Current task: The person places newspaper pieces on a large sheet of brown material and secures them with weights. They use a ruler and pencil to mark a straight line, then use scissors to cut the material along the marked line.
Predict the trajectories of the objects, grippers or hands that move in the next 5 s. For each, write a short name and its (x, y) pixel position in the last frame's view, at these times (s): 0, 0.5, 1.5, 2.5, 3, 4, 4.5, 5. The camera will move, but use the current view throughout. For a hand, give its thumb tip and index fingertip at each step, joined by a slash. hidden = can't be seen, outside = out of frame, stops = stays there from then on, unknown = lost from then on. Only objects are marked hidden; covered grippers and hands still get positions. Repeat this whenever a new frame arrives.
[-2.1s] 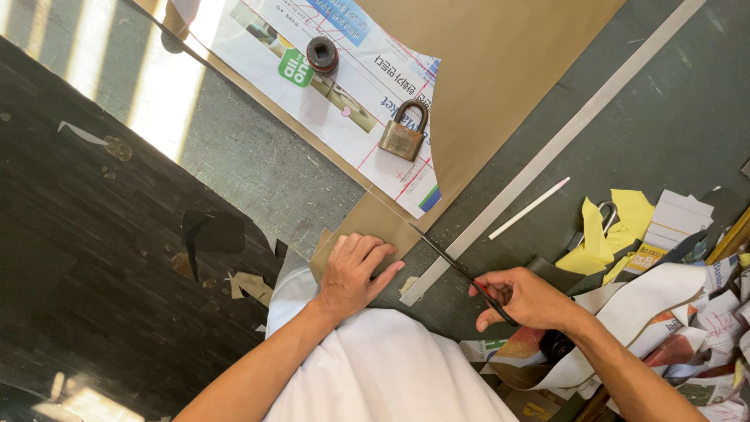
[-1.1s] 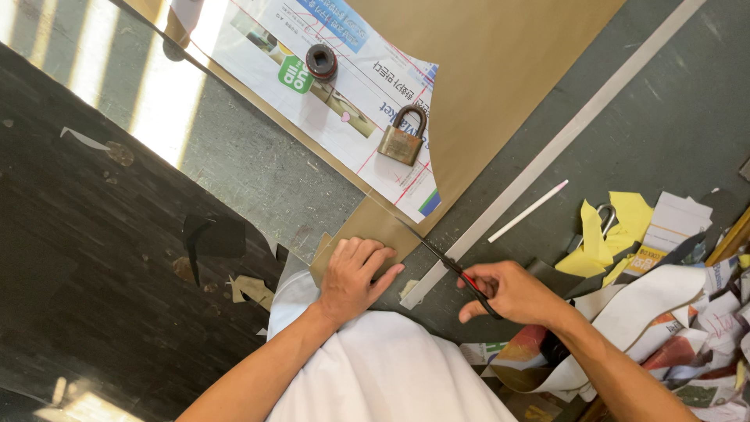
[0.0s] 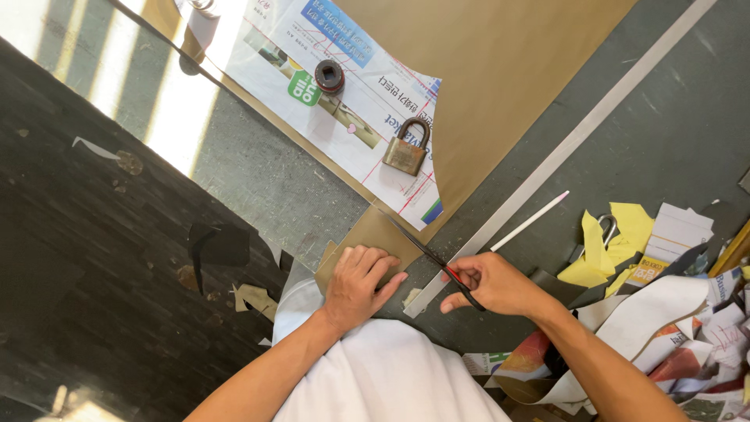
black scissors with red-trimmed handles: (437, 259) (431, 256) (449, 271) (441, 275) (419, 273) (400, 267) (400, 270) (401, 273)
rectangular offcut of brown material: (371, 244) (372, 244) (176, 182) hidden hidden hidden hidden hidden
left hand: (403, 276)/(395, 262) (401, 278)/(393, 264) (197, 195)/(184, 191) (218, 114)/(220, 100) (362, 52)/(376, 36) outside outside outside
right hand: (443, 310)/(447, 288) (436, 306)/(443, 282) (427, 316)/(432, 298) (407, 295)/(410, 290) (382, 281)/(390, 277) (364, 263)/(376, 271) unknown

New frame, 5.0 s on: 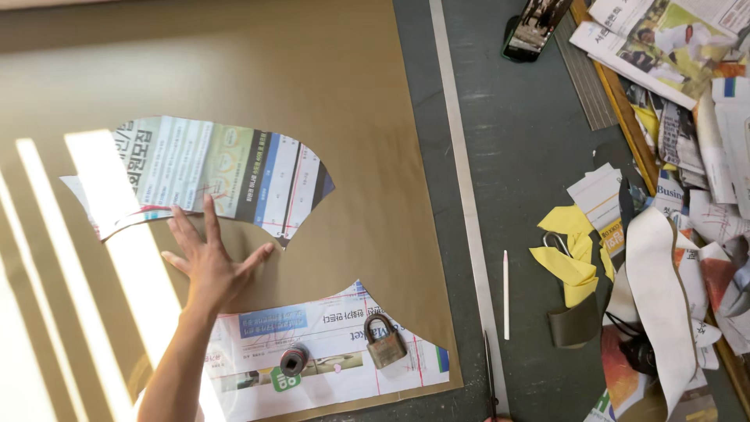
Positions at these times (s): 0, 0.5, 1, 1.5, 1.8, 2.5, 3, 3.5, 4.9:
black scissors with red-trimmed handles: (490, 381) (490, 385) (485, 374) (483, 370) (482, 375) (483, 376) (488, 382) outside (452, 420)
fan-shaped newspaper pattern: (205, 172) (215, 137) (217, 153) stops
left hand: (272, 248)/(205, 193) (275, 189)/(212, 149) (392, 349)/(386, 311) (409, 376)/(409, 336) (406, 375)/(408, 339) (410, 368)/(399, 332) (411, 366)/(408, 332) (414, 357)/(420, 331) (416, 357)/(421, 329)
right hand: (463, 411)/(477, 402) (465, 417)/(478, 407) (468, 409)/(481, 404) (463, 404)/(476, 398) (463, 412)/(475, 403) (466, 410)/(477, 402) (470, 420)/(480, 410) outside outside

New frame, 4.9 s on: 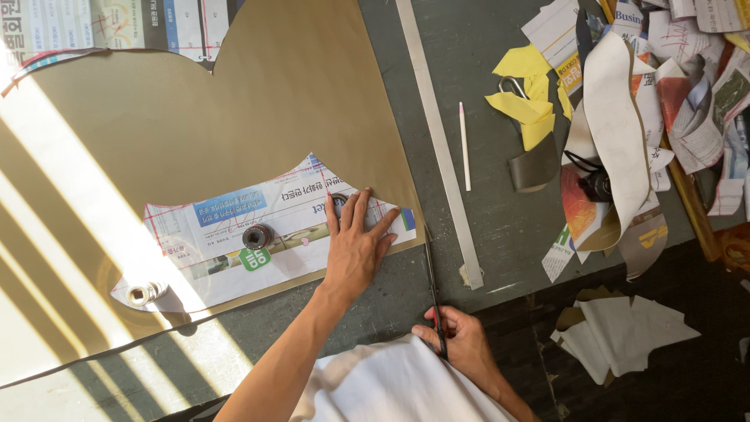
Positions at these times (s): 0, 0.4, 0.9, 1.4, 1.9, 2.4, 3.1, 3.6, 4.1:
black scissors with red-trimmed handles: (435, 293) (435, 293) (433, 286) (432, 279) (431, 274) stops
right hand: (416, 330)/(424, 323) (414, 331)/(424, 322) (414, 323)/(424, 315) (412, 314)/(423, 305) (413, 311)/(423, 303) stops

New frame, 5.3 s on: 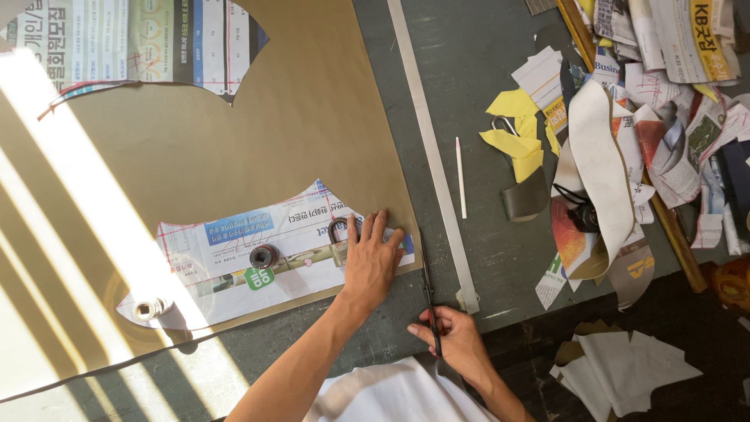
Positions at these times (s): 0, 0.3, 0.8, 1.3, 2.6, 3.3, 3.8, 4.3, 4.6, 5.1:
black scissors with red-trimmed handles: (430, 292) (430, 291) (430, 290) (429, 290) (429, 292) (445, 313) (433, 316) (431, 306) stops
right hand: (411, 329)/(420, 322) (412, 329)/(420, 321) (412, 328)/(420, 320) (412, 328)/(420, 321) (413, 329)/(420, 323) (428, 349)/(435, 341) (416, 356)/(426, 343) (412, 343)/(422, 332) stops

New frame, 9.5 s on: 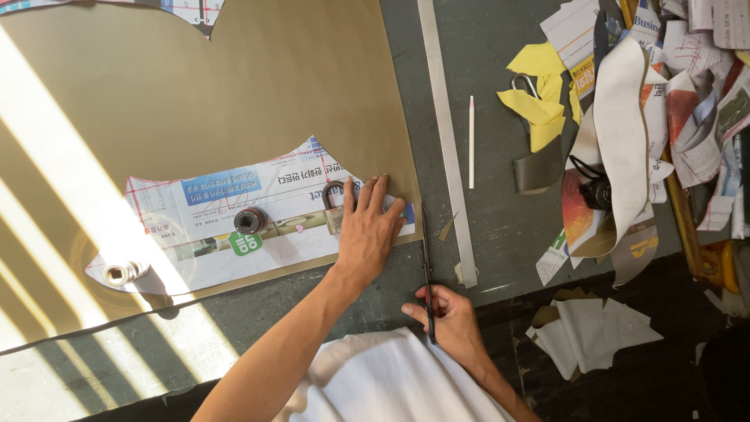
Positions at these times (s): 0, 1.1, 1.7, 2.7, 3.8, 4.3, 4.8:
black scissors with red-trimmed handles: (428, 271) (428, 265) (428, 261) (511, 231) (496, 231) stops
thin sliver of brown material: (446, 229) (446, 229) (446, 229) (474, 231) (478, 245) stops
left hand: (402, 222)/(398, 205) (401, 222)/(398, 205) (402, 223)/(400, 206) (465, 274)/(481, 254) (413, 235)/(357, 184) unknown
right hand: (405, 309)/(415, 299) (405, 302)/(416, 294) (406, 298)/(418, 290) (497, 273)/(502, 260) (524, 269)/(512, 249) (519, 269)/(510, 249) (515, 271)/(508, 251)

